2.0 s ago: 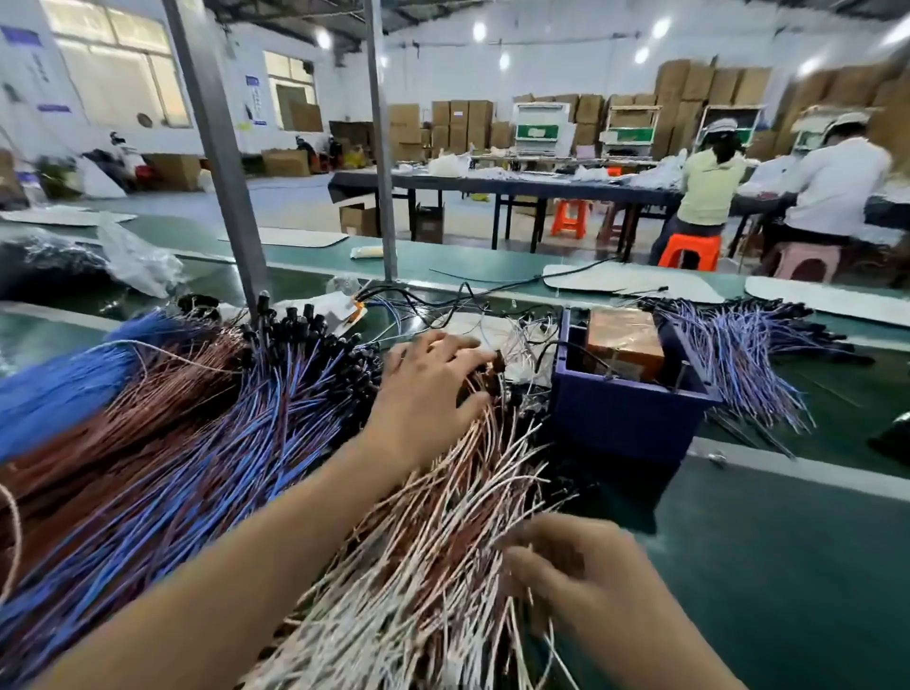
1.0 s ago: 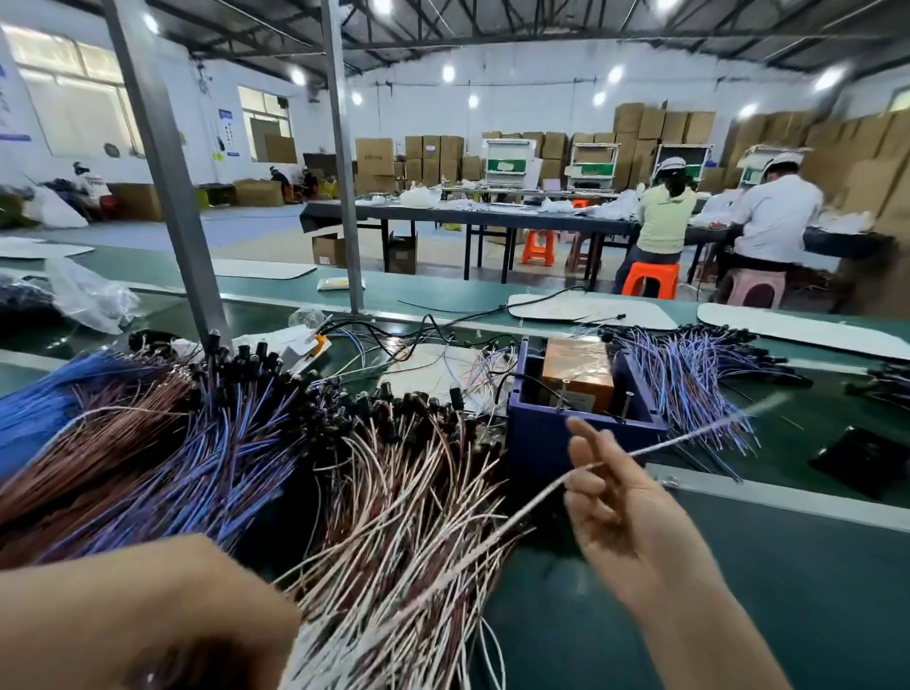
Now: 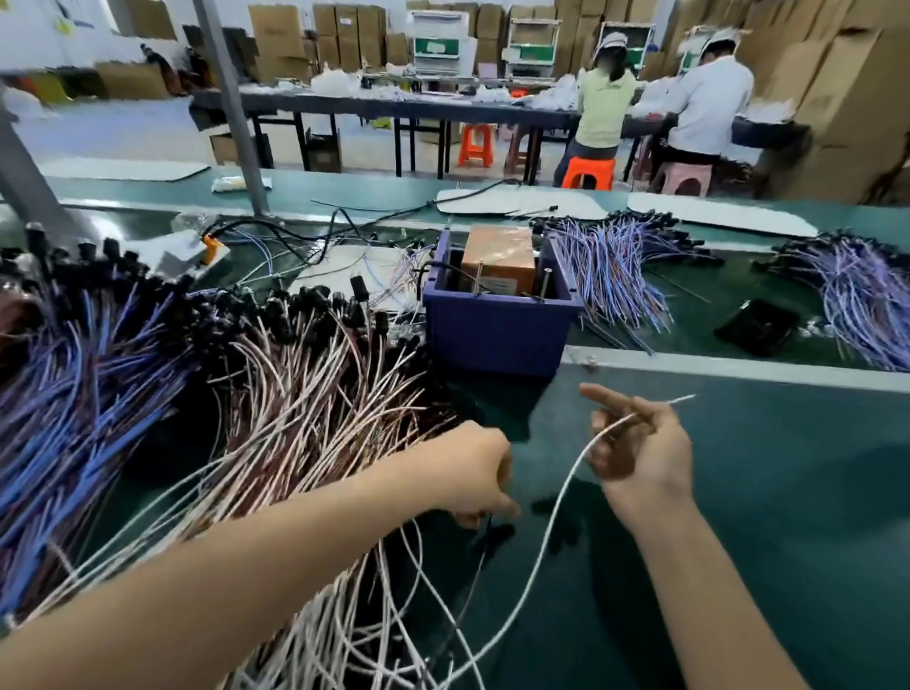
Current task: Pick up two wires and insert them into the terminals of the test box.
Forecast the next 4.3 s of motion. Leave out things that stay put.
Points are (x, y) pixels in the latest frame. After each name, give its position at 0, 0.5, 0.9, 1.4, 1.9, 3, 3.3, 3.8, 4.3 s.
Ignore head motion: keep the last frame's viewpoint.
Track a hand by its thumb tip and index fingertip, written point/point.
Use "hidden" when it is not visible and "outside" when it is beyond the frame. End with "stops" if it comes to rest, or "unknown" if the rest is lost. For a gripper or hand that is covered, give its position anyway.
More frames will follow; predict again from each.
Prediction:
white and brown wire with black bulb socket: (498, 637) (535, 602) (548, 517) (491, 494) (479, 497) (454, 492) (455, 492) (448, 486) (446, 481)
left hand: (518, 508)/(493, 495) (541, 459)/(552, 457) (530, 332)/(529, 316) (463, 321)/(460, 310) (466, 315)/(467, 304) stops
right hand: (626, 397)/(576, 388) (650, 385)/(603, 396) (617, 381)/(597, 370) (564, 351)/(558, 339) (558, 350)/(552, 341) (562, 306)/(557, 303) (568, 308)/(563, 305) (557, 311)/(549, 316) (564, 309)/(555, 319)

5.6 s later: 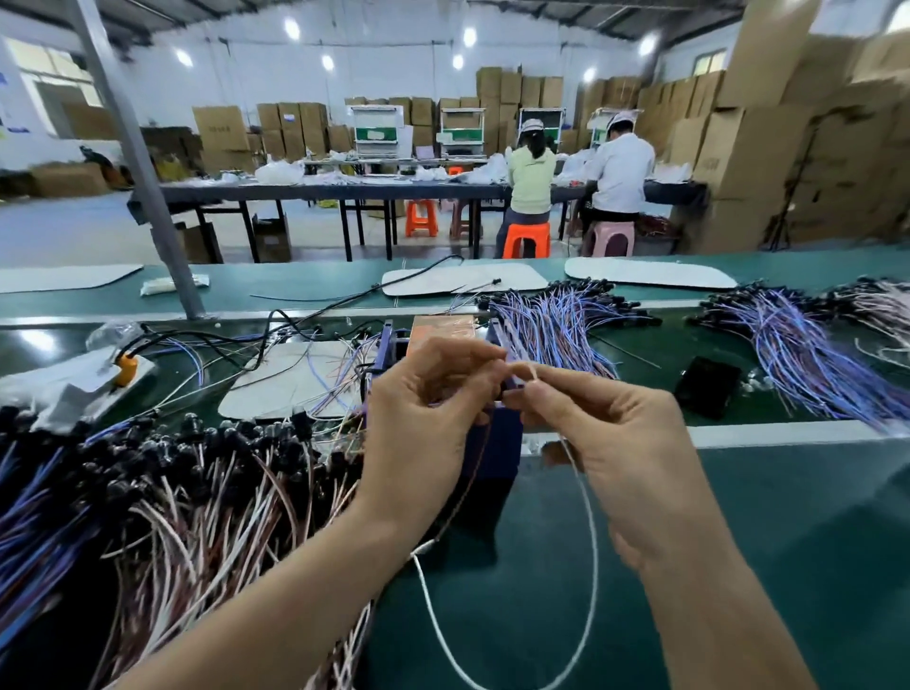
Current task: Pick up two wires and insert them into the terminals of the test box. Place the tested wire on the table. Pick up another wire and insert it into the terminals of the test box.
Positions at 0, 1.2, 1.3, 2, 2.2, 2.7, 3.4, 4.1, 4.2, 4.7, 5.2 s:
white and brown wire with black bulb socket: (469, 674) (593, 630) (616, 591) outside outside (868, 602) (829, 561) stops
white and brown wire with black bulb socket: hidden hidden hidden hidden hidden hidden (389, 552) (489, 508) (516, 509) (661, 508) (575, 482)
left hand: (512, 369)/(511, 361) (537, 576)/(551, 552) (563, 535)/(571, 503) outside outside (473, 603)/(473, 588) (390, 549)/(400, 517) (400, 581)/(418, 554) (409, 589)/(420, 583) (462, 537)/(466, 494) (483, 447)/(523, 440)
right hand: (522, 386)/(511, 367) (528, 561)/(527, 569) (546, 519)/(536, 521) outside (812, 450)/(806, 429) (755, 488)/(754, 451) (400, 546)/(393, 526) (625, 407)/(640, 400) (678, 402)/(693, 397) (850, 438)/(868, 444) (721, 520)/(729, 516)

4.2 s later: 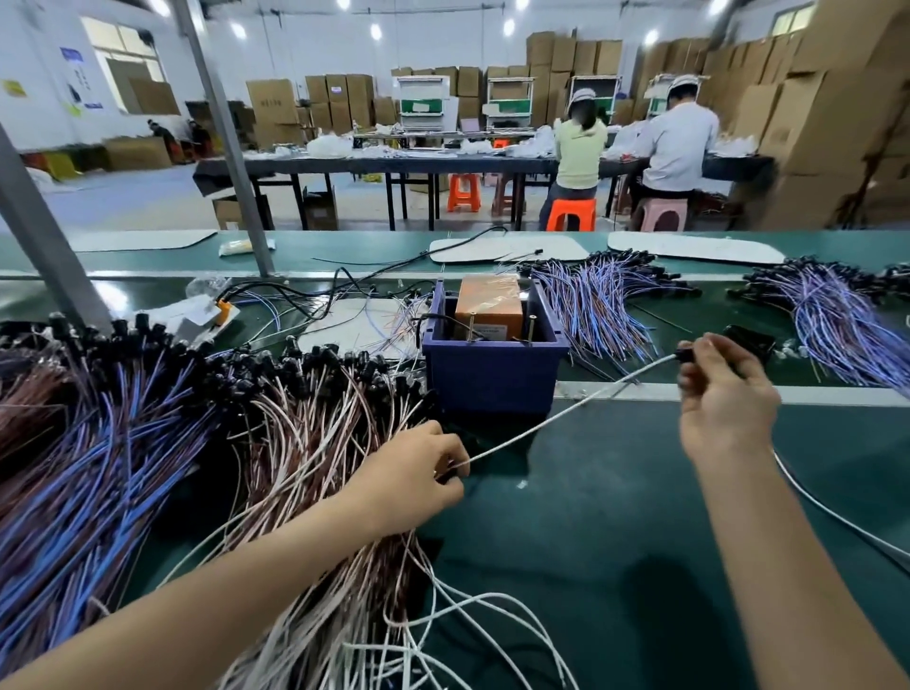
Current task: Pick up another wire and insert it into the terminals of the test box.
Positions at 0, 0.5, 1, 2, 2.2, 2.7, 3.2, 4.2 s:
white and brown wire with black bulb socket: (547, 421) (674, 436) (599, 401) (541, 434) (540, 419) (499, 414) (489, 417) (475, 401)
left hand: (459, 475)/(468, 473) (504, 434)/(508, 405) (524, 366)/(557, 360) (530, 443)/(538, 423) (503, 432)/(518, 418) (463, 374)/(467, 363) (467, 357)/(465, 356) (473, 363)/(474, 360)
right hand: (695, 342)/(707, 335) (849, 377)/(862, 380) (725, 444)/(731, 437) (608, 419)/(602, 399) (659, 409)/(634, 395) (611, 418)/(587, 408) (601, 433)/(569, 433) (544, 364)/(530, 378)

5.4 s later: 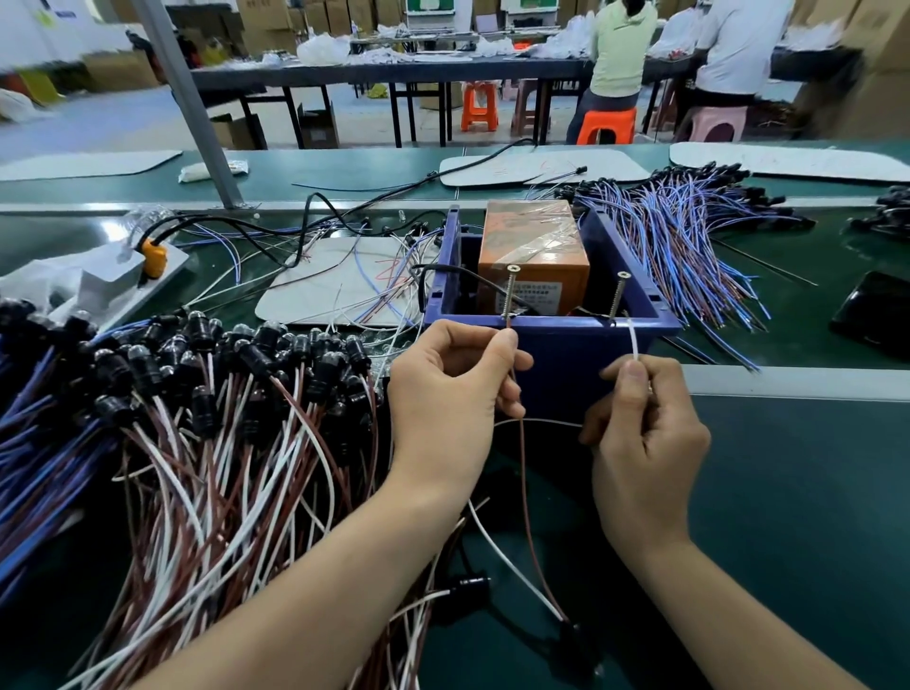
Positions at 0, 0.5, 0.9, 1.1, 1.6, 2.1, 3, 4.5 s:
left hand: (506, 334)/(507, 350) (510, 333)/(511, 345) (509, 332)/(513, 341) (509, 331)/(513, 342) (510, 331)/(511, 343) (510, 331)/(511, 340) (510, 335)/(514, 343) outside

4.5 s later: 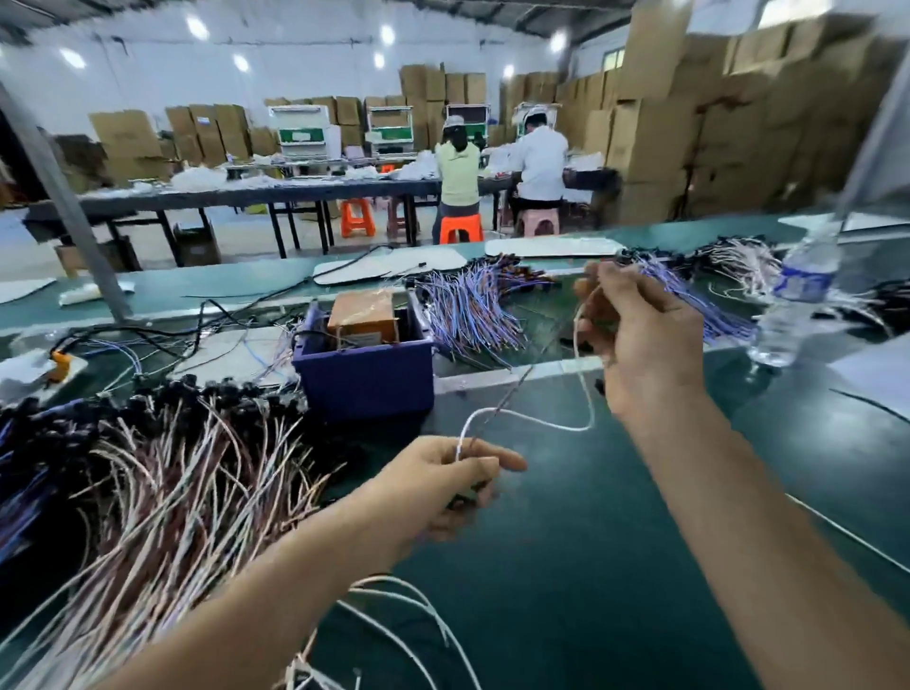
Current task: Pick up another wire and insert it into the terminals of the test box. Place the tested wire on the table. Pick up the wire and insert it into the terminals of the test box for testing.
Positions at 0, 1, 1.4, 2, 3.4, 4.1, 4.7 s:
white and brown wire with black bulb socket: (519, 415) (775, 466) (696, 476) (637, 439) stops
white and brown wire with black bulb socket: hidden hidden hidden hidden (432, 331) (376, 427) (367, 448)
left hand: (497, 466)/(525, 470) (599, 355)/(606, 358) (597, 397)/(602, 387) (305, 423)/(323, 415) (263, 281)/(279, 292) (294, 346)/(293, 312) (287, 335)/(294, 328)
right hand: (596, 268)/(593, 271) (698, 385)/(679, 388) (716, 478)/(690, 452) (334, 480)/(323, 463) (546, 403)/(538, 388) (447, 409)/(456, 405) (395, 431)/(381, 416)

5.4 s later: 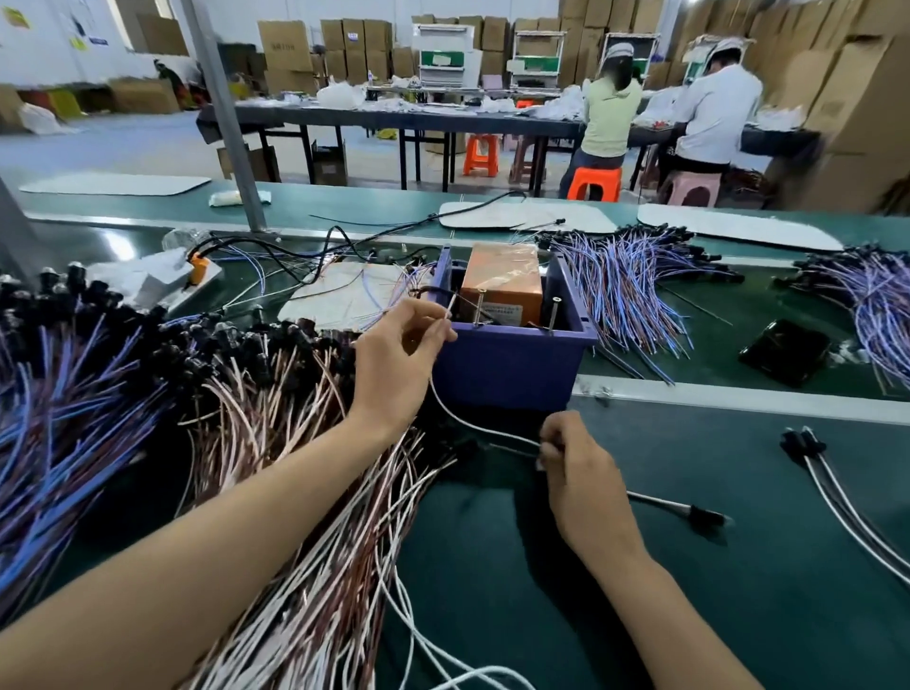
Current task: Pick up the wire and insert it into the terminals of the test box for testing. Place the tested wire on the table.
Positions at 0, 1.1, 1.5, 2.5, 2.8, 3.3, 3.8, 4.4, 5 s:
white and brown wire with black bulb socket: (512, 438) (514, 406) (507, 408) (514, 417) (514, 419) (552, 397) (656, 542) outside outside
left hand: (442, 321)/(446, 317) (468, 337)/(463, 349) (462, 336)/(454, 350) (463, 337)/(455, 349) (461, 338)/(454, 350) (503, 341)/(500, 342) (712, 450)/(676, 289) (739, 589)/(743, 588) (757, 504)/(796, 491)
right hand: (548, 442)/(539, 446) (572, 364)/(580, 355) (569, 371)/(565, 349) (575, 364)/(566, 339) (573, 366)/(565, 339) (539, 352)/(520, 335) (733, 325)/(744, 326) outside outside

